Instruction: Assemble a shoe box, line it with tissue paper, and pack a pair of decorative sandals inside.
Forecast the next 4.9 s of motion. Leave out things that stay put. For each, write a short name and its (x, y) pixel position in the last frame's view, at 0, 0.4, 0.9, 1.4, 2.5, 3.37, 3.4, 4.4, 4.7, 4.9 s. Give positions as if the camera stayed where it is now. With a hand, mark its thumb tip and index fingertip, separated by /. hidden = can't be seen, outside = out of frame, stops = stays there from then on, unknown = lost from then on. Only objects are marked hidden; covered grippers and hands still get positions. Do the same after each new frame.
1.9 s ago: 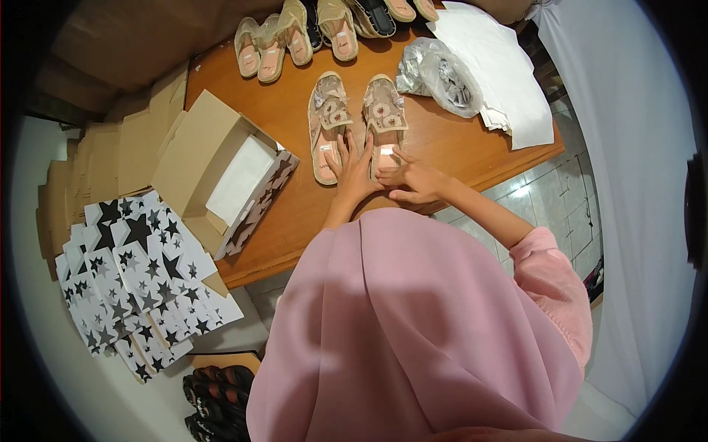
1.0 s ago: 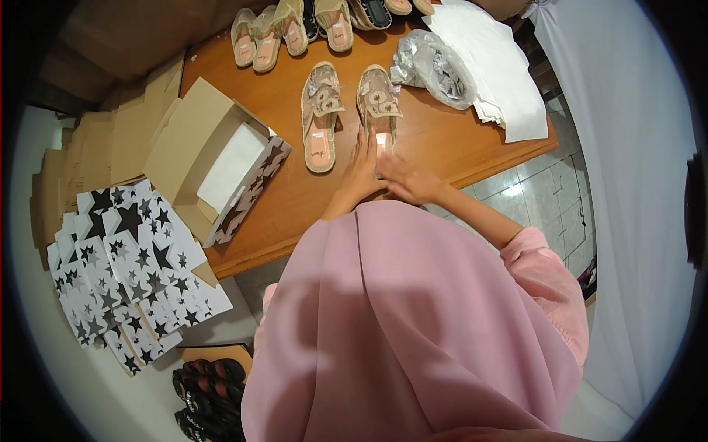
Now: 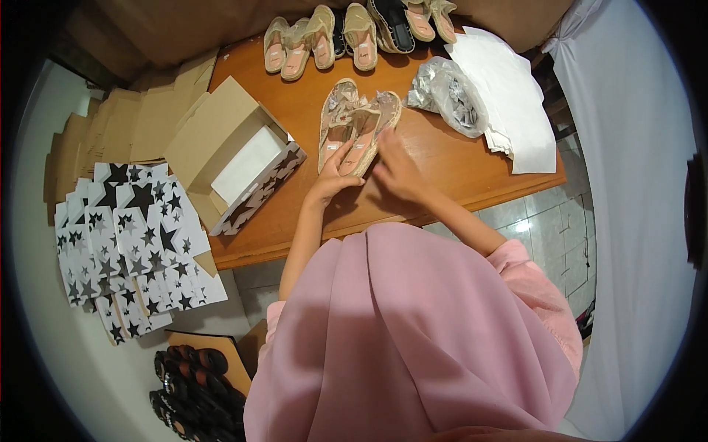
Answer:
beige embroidered mesh sandal: (370, 135) (373, 140) (377, 143) (384, 143) (362, 147) (364, 172) (363, 172) (350, 147) (352, 146) (356, 135)
left hand: (360, 185)/(352, 141) (360, 192)/(354, 152) (368, 204)/(356, 157) (389, 198)/(358, 151) (369, 190)/(339, 157) (352, 195)/(346, 159) (353, 195)/(346, 159) (354, 196)/(339, 179) (351, 193)/(332, 175) (353, 190)/(328, 173)
right hand: (378, 171)/(382, 138) (381, 195)/(371, 160) (397, 156)/(407, 121) (401, 129)/(410, 102) (401, 144)/(392, 112) (379, 138)/(366, 139) (381, 130)/(367, 130) (366, 131)/(358, 94) (358, 140)/(340, 113) (357, 205)/(337, 180)

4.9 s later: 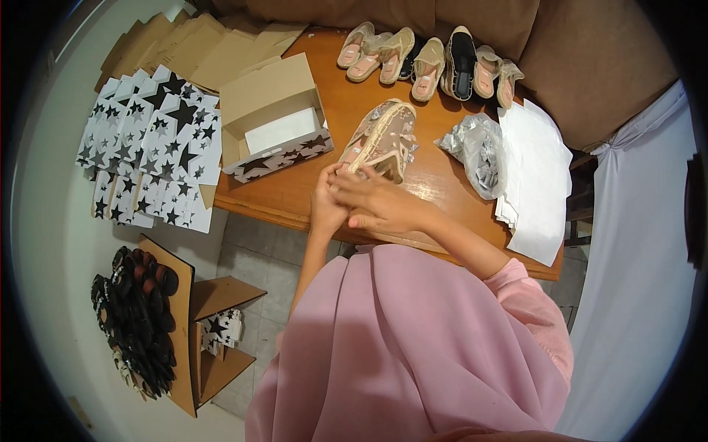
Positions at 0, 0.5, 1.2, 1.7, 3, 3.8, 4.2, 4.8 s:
beige embroidered mesh sandal: (381, 146) (401, 163) (411, 174) stops
beige embroidered mesh sandal: (358, 135) (358, 135) (358, 135) (377, 125) (320, 112) (306, 88) (289, 70) (279, 73)
left hand: (357, 191)/(343, 167) (373, 189)/(372, 178) (381, 191)/(377, 186) (367, 125)/(375, 126) (363, 147)/(371, 133) (346, 134)/(344, 107) (331, 123)/(356, 105) (333, 116)/(342, 92)
right hand: (350, 200)/(345, 173) (409, 164)/(430, 147) (420, 192)/(435, 164) (429, 210)/(443, 192) (374, 109)/(372, 92) (290, 130)/(291, 110) (315, 105)/(332, 80) (313, 121)/(315, 103)

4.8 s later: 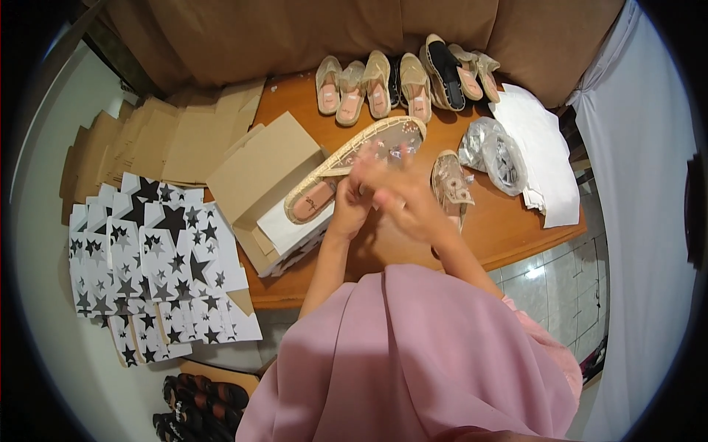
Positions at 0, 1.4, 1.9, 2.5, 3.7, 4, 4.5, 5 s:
beige embroidered mesh sandal: (354, 166) (362, 175) (362, 183) (367, 182) (361, 179) stops
left hand: (380, 183)/(373, 151) (385, 190)/(385, 168) (394, 199)/(394, 177) (388, 203)/(384, 166) (364, 201)/(364, 157) (337, 187)/(362, 156) (316, 178)/(356, 159) (308, 176)/(356, 156)
right hand: (373, 199)/(359, 176) (360, 213)/(348, 187) (338, 254)/(317, 222) (395, 177)/(381, 163) (382, 193)/(387, 166) (370, 200)/(373, 160) (361, 235)/(348, 201) (363, 198)/(361, 167)

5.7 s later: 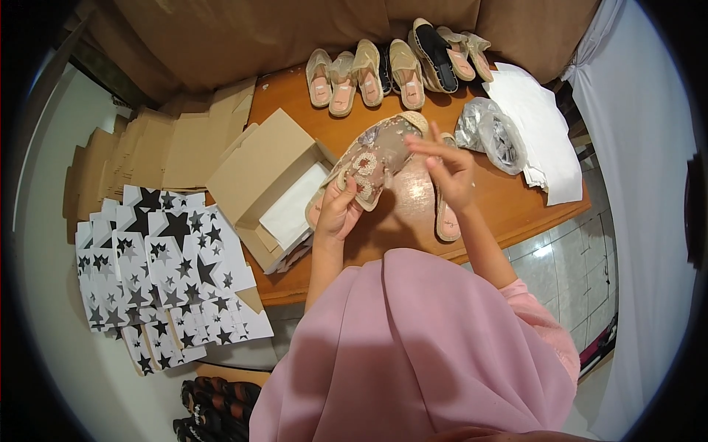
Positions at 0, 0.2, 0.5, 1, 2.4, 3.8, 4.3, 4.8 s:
beige embroidered mesh sandal: (366, 166) (367, 163) (370, 161) (364, 161) (357, 161) (386, 162) (385, 159) (387, 149)
left hand: (352, 178)/(362, 158) (337, 163)/(361, 147) (324, 165)/(367, 149) (307, 169)/(357, 149) (298, 166)/(341, 146) (339, 179)/(334, 158) (341, 186)/(351, 172) (348, 178)/(357, 165)
right hand: (415, 168)/(403, 157) (423, 163)/(412, 134) (366, 203)/(362, 168) (378, 218)/(362, 205) (388, 214)/(376, 193) (430, 125)/(433, 105) (422, 123)/(440, 99) (386, 171)/(400, 131)

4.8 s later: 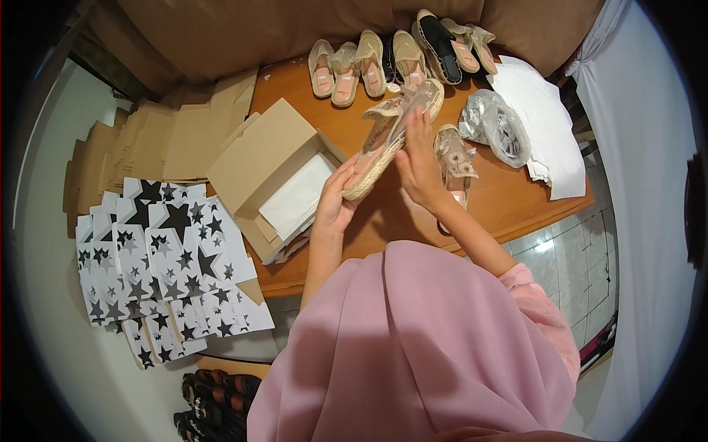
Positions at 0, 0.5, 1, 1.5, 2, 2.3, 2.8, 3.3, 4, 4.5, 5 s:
beige embroidered mesh sandal: (454, 172) (454, 172) (454, 172) (454, 172) (454, 172) (454, 172) (454, 172) (454, 172) (452, 174) (448, 176) (472, 170)
beige embroidered mesh sandal: (391, 139) (383, 132) (381, 137) (379, 133) (359, 127) (367, 127) (373, 131) (381, 148) (405, 166) (405, 173) (386, 194)
left hand: (350, 169)/(360, 156) (357, 164)/(355, 149) (374, 179)/(364, 151) (368, 183)/(363, 152) (332, 164)/(349, 148) (336, 161)/(352, 146) (345, 165)/(356, 148) (351, 172)/(366, 159) (391, 188)/(395, 176) (398, 200)/(397, 187) (372, 221)/(375, 207)
right hand: (389, 161)/(404, 122) (375, 191)/(378, 154) (389, 160)/(382, 142) (375, 177)/(376, 145) (364, 241)/(345, 206) (359, 216)/(352, 175) (374, 219)/(357, 196) (421, 187)/(425, 163) (437, 197)/(466, 178) (438, 195)/(453, 176) (467, 188)/(468, 164)

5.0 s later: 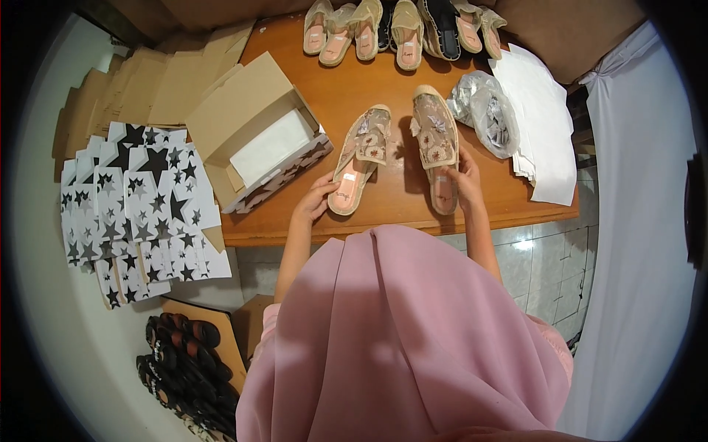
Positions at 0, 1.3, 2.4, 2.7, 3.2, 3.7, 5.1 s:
beige embroidered mesh sandal: (438, 148) (353, 170) (372, 187) (367, 190) (351, 117) (276, 90) (305, 91)
beige embroidered mesh sandal: (360, 158) (347, 204) (367, 171) (362, 177) (336, 89) (273, 71) (302, 69)
star-patterned cardboard shoe box: (257, 134) (257, 134) (257, 134) (257, 134) (259, 135) (270, 131) (271, 129)
white tissue paper sheet: (271, 148) (271, 148) (271, 148) (271, 148) (276, 151) (293, 156) (289, 152)
left hand: (340, 184)/(346, 170) (332, 187)/(340, 184) (343, 213)/(339, 171) (346, 216)/(334, 174) (244, 164)/(239, 149) (282, 176)/(289, 141) (256, 173)/(261, 164)
right hand: (444, 168)/(450, 143) (378, 178)/(362, 177) (382, 199)/(350, 164) (381, 199)/(356, 167) (362, 164)/(362, 107) (269, 132)/(277, 102) (290, 123)/(301, 98)

